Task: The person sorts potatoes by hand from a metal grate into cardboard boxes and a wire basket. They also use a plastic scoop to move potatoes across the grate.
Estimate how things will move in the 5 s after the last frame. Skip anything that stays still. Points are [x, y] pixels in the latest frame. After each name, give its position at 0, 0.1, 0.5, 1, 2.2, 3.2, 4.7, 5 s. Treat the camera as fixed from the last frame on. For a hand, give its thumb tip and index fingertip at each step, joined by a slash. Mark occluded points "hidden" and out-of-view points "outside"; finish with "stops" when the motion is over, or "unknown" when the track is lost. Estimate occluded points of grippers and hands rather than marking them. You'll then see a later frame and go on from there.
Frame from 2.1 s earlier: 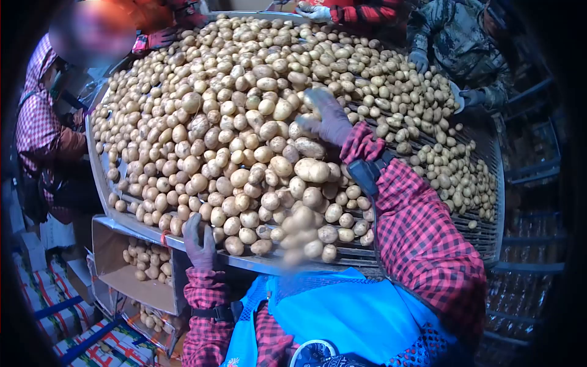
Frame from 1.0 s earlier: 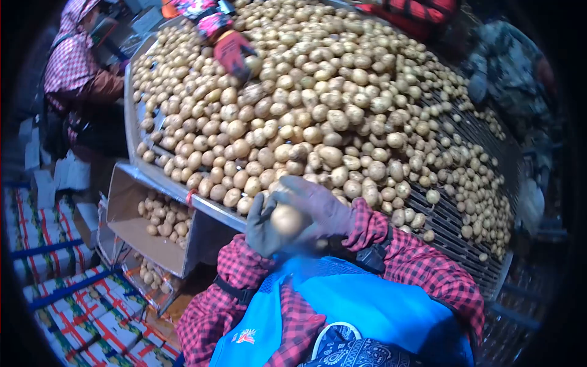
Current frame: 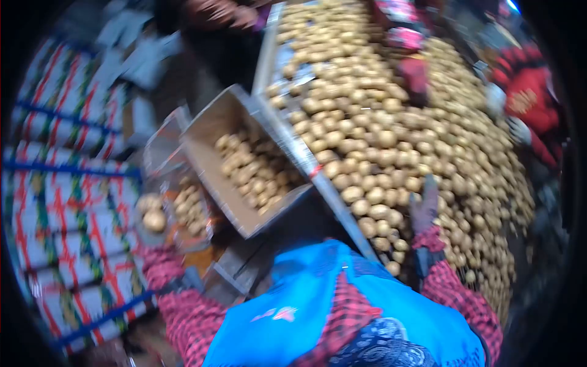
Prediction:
large oblong potato: [154, 219] [169, 210] hidden hidden hidden hidden hidden hidden
pale oval potato: hidden hidden hidden [366, 146] [349, 184] hidden hidden hidden
oval potato with a blemish: hidden hidden hidden hidden [375, 144] [207, 185] hidden hidden
left hand: [145, 209]/[153, 195] [154, 197]/[153, 188] [327, 138]/[329, 126] [360, 127]/[377, 131] [354, 169]/[360, 161] [218, 193]/[206, 189] [289, 137]/[287, 123] [327, 142]/[330, 129]
right hand: [411, 194]/[427, 176] [409, 193]/[427, 176] [410, 175]/[429, 154] [392, 110]/[392, 104] [399, 131]/[370, 124] [340, 161]/[326, 163] [391, 136]/[410, 116] [372, 102]/[391, 79]

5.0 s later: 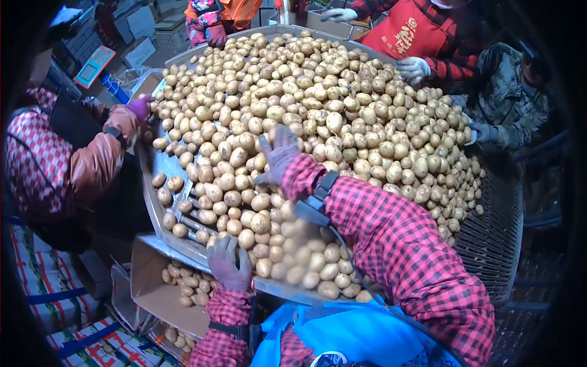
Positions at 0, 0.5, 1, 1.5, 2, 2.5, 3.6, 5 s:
left hand: [241, 251]/[235, 240] [240, 254]/[235, 243] [239, 251]/[234, 241] [240, 252]/[235, 242] [240, 251]/[235, 241] [240, 251]/[235, 240] [241, 258]/[251, 239] [260, 317]/[261, 308]
right hand: [258, 178]/[263, 137] [203, 229]/[199, 202] [255, 121]/[272, 98] [289, 225]/[269, 180] [242, 159]/[242, 127] [279, 119]/[279, 119] [257, 236]/[246, 220] [242, 309]/[216, 295]

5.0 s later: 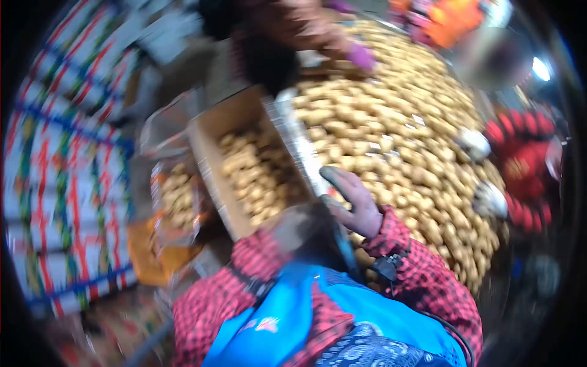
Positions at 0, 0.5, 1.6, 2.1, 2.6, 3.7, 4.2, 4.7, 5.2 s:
left hand: [316, 227]/[325, 220] [349, 200]/[358, 190] [347, 202]/[362, 192] [346, 202]/[362, 192] [348, 195]/[356, 189] [203, 153]/[224, 146] [278, 171]/[297, 167] [298, 176]/[316, 174] [306, 176]/[323, 175]
right hand: [329, 202]/[327, 171] [351, 182]/[357, 163] [415, 170]/[432, 149] [387, 137]/[390, 135] [396, 136]/[391, 132] [357, 221]/[363, 194] [424, 153]/[443, 143] [412, 189]/[422, 176] [393, 203]/[398, 197]

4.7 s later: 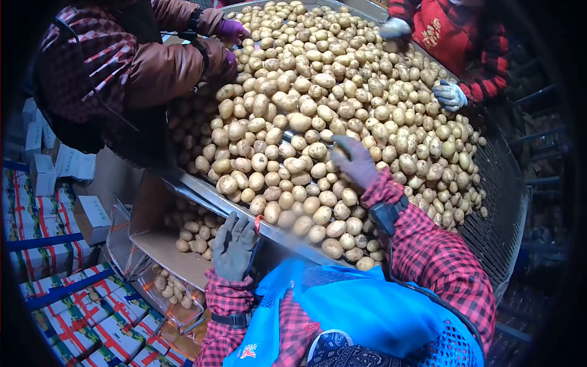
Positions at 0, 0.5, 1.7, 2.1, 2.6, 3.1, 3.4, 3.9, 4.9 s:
round yellow potato: hidden hidden hidden hidden hidden [452, 151] [445, 152] [363, 203] outside
left hand: [218, 230]/[233, 215] [224, 226]/[239, 211] [299, 232]/[300, 219] [293, 220]/[302, 217] [288, 218]/[296, 217] [288, 220]/[294, 215] [290, 228]/[297, 216] [334, 249]/[320, 217] outside
right hand: [332, 158]/[334, 138] [327, 180]/[327, 171] [367, 151]/[382, 130] [291, 196]/[297, 161] [399, 161]/[412, 149] [447, 158]/[456, 141] [443, 159]/[446, 144] [378, 191]/[355, 201] [306, 254]/[297, 229]

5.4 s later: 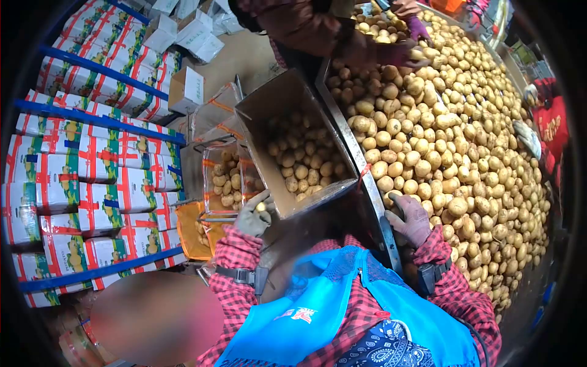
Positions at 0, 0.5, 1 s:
left hand: [251, 196]/[261, 193] [309, 159]/[305, 143] [396, 185]/[404, 173]
right hand: [387, 216]/[393, 196] [431, 215]/[442, 197] [430, 165]/[448, 156]

